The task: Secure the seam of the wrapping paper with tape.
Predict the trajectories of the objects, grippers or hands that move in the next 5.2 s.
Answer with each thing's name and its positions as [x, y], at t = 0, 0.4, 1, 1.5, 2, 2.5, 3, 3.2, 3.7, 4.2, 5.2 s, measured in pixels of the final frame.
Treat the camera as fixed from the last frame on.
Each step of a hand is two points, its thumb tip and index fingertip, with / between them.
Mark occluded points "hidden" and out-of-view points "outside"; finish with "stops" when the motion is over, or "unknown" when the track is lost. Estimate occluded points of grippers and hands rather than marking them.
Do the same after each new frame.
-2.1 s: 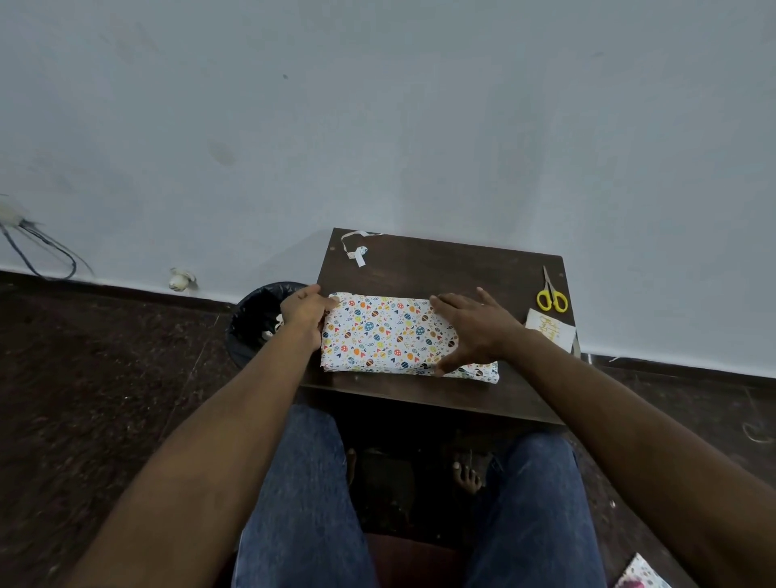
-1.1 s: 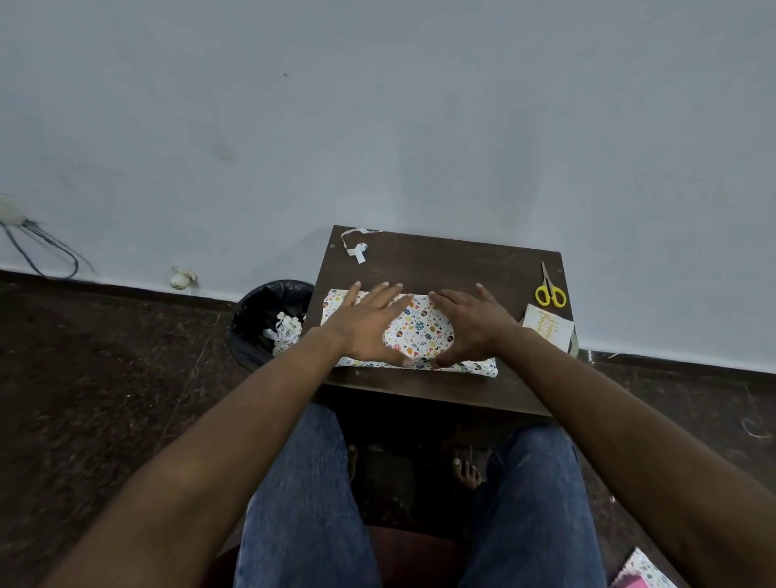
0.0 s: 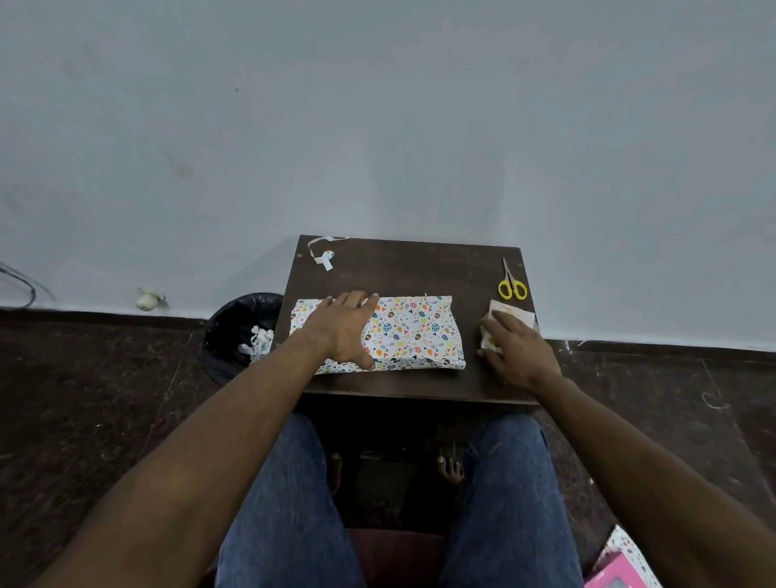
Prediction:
white greeting card with gold print: [509, 323] [489, 300] [461, 281] [464, 291] stops
roll of clear tape: [511, 330] [511, 330] [511, 330] [512, 328] [495, 328] [428, 334] [394, 330] [391, 329] [383, 338] [395, 342] [389, 343]
left hand: [374, 363]/[375, 289] [373, 363]/[375, 290] [374, 362]/[375, 289] [373, 363]/[375, 290] [377, 367]/[381, 308] [392, 308]/[394, 303] [391, 316]/[393, 305] [381, 310]/[392, 309] [375, 304]/[386, 315] [374, 308]/[377, 311] [380, 310]/[381, 309]
right hand: [478, 350]/[483, 319] [496, 311]/[489, 306] [463, 317]/[453, 302] [498, 354]/[513, 350] [478, 333]/[489, 342] [424, 330]/[429, 336] [397, 336]/[400, 338] [395, 338]/[398, 336] [393, 357]/[392, 348] [409, 361]/[406, 353] [415, 361]/[402, 347]

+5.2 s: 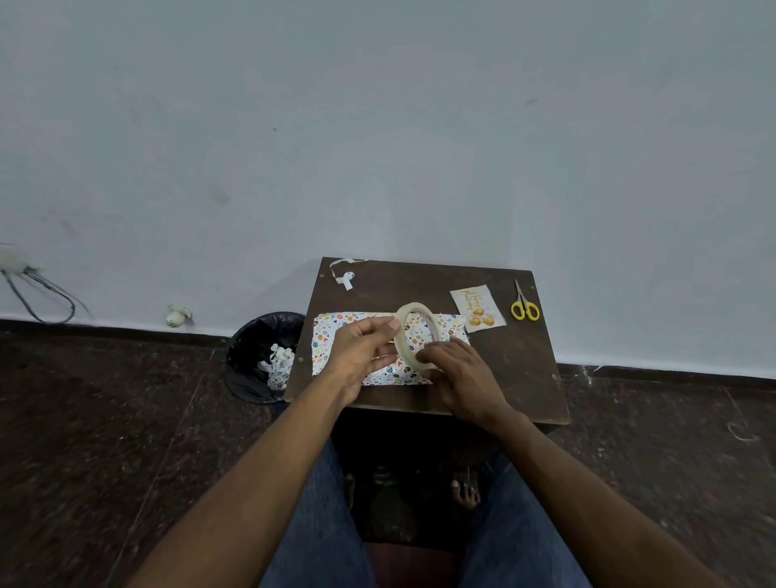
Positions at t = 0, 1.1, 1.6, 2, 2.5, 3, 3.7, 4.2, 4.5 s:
left hand: [399, 324]/[400, 324] [401, 336]/[409, 325] [399, 342]/[409, 327] [409, 339]/[415, 330] [394, 334]/[397, 334] [397, 328]/[410, 335] [412, 345]/[434, 343] [406, 348]/[433, 337] [421, 342]/[428, 337]
right hand: [431, 375]/[419, 360] [429, 376]/[419, 360] [431, 372]/[421, 364] [436, 374]/[427, 366] [438, 379]/[425, 368] [433, 376]/[417, 364] [422, 321]/[429, 339] [424, 317]/[434, 337] [428, 311]/[432, 329]

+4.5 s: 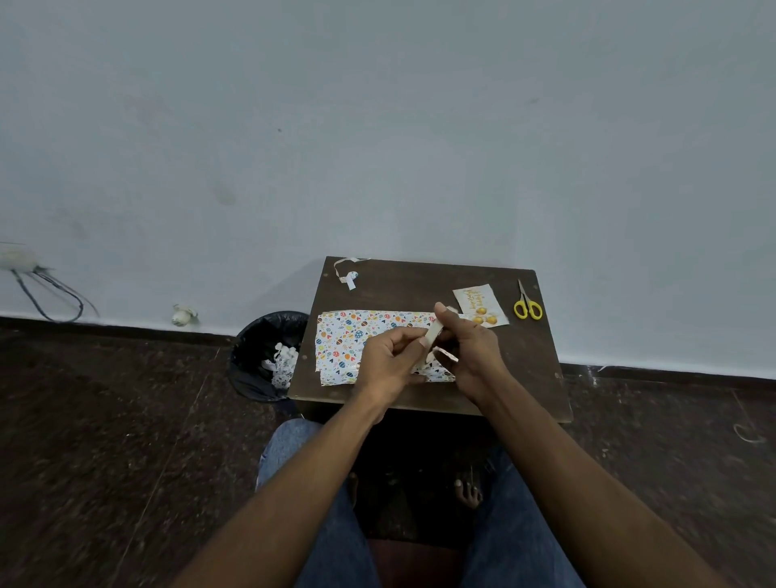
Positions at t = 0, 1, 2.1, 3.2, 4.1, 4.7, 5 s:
roll of clear tape: [433, 337] [416, 332] [416, 335] [420, 344] [427, 363] [426, 362] [440, 355]
small strip of clear tape: hidden hidden hidden hidden [410, 332] [408, 306] [404, 329]
left hand: [424, 340]/[431, 335] [403, 326]/[409, 332] [404, 331]/[409, 316] [414, 334]/[412, 338] [409, 325]/[411, 323] [406, 297]/[409, 301] [402, 324]/[397, 319]
right hand: [431, 309]/[435, 327] [407, 353]/[405, 325] [406, 353]/[417, 349] [410, 349]/[417, 329] [411, 342]/[411, 334] [415, 355]/[418, 333] [431, 345]/[435, 321]

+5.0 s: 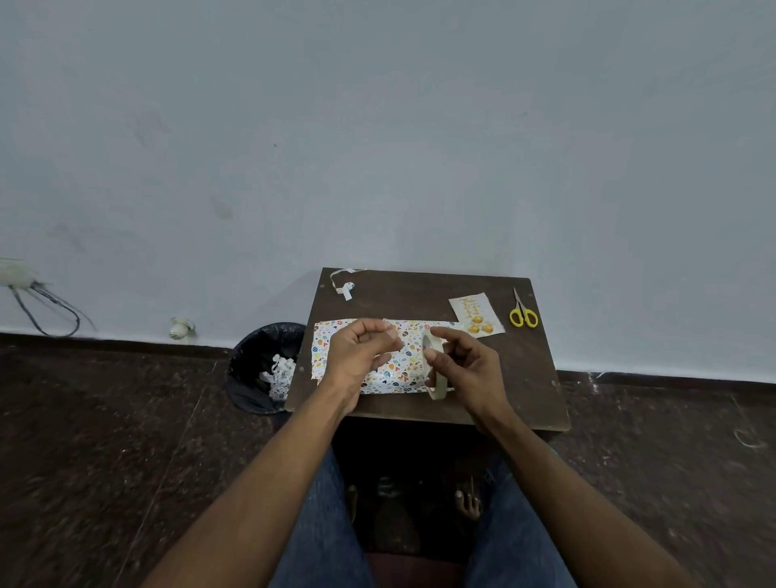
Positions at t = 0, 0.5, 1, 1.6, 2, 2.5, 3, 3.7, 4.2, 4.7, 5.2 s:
roll of clear tape: [435, 365] [500, 360] [502, 374] stops
small strip of clear tape: [399, 339] [404, 361] [412, 362] [410, 370] [408, 372] [420, 375] [411, 378] [423, 335] [398, 300] stops
left hand: [397, 335]/[392, 329] [403, 357]/[403, 349] [410, 367]/[408, 358] [409, 376]/[410, 367] [410, 381]/[411, 368] [401, 372]/[404, 355] [388, 399]/[403, 368] [399, 369]/[400, 367] [396, 362]/[400, 354] stops
right hand: [426, 355]/[430, 331] [479, 371]/[474, 347] [450, 349]/[445, 342] [414, 367]/[415, 377] [414, 371]/[411, 378] [430, 372]/[430, 383] [417, 375]/[420, 389] [431, 335]/[431, 342] [397, 299]/[402, 304] [395, 301]/[419, 294] [441, 304]/[443, 312]

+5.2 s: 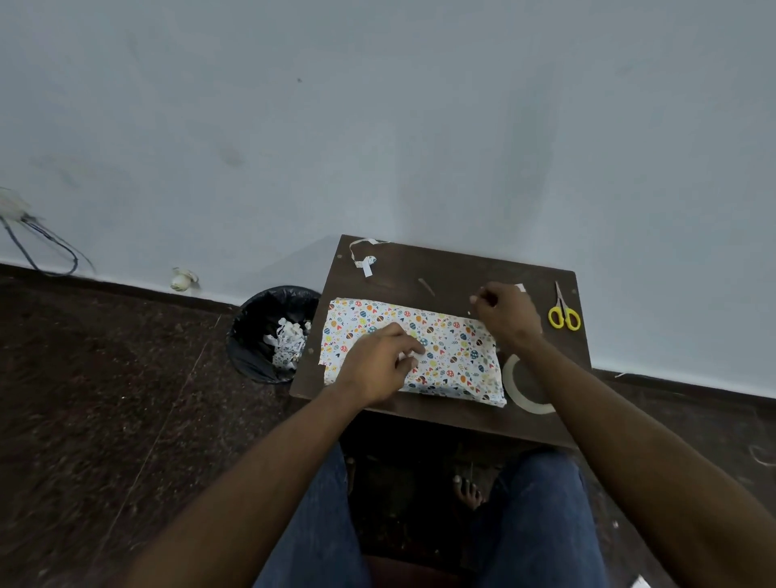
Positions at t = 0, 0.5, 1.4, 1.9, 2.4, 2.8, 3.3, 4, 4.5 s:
roll of clear tape: [533, 383] [536, 382] [459, 340] [455, 346] [456, 373] [466, 372] [467, 371] [472, 367] [481, 357]
left hand: [416, 357]/[424, 348] [409, 377]/[418, 370] [455, 337]/[476, 343] [455, 357]/[476, 350] [446, 356]/[471, 373] [454, 376]/[481, 363] [461, 371]/[474, 380] [473, 355]/[491, 372] [482, 366]/[502, 368]
right hand: [474, 295]/[475, 305] [519, 410]/[525, 390] [453, 370]/[455, 359] [456, 372]/[455, 356] [484, 347]/[469, 324] [495, 344]/[481, 327] [499, 343]/[482, 322] stops

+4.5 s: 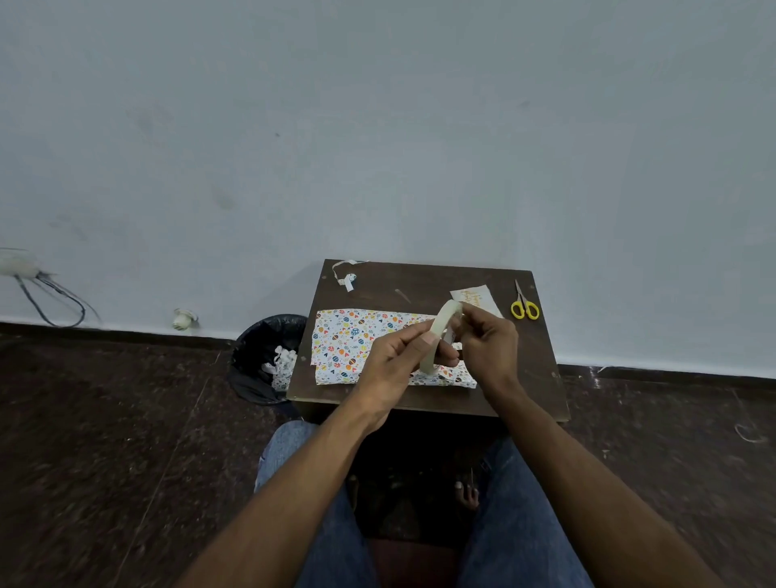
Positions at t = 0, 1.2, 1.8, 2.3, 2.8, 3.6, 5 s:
roll of clear tape: [443, 336] [434, 336] [434, 335] [419, 346] [431, 353] [433, 345] [431, 336]
left hand: [435, 333]/[452, 335] [419, 343]/[443, 327] [425, 346]/[446, 328] [408, 319]/[424, 334] [420, 341]/[438, 344] [429, 358]/[444, 329] [428, 334]/[439, 316]
right hand: [462, 326]/[447, 310] [446, 328]/[434, 317] [439, 336]/[427, 332] [427, 333]/[433, 302] [449, 328]/[443, 320] [444, 338]/[434, 334] [436, 330]/[435, 324]

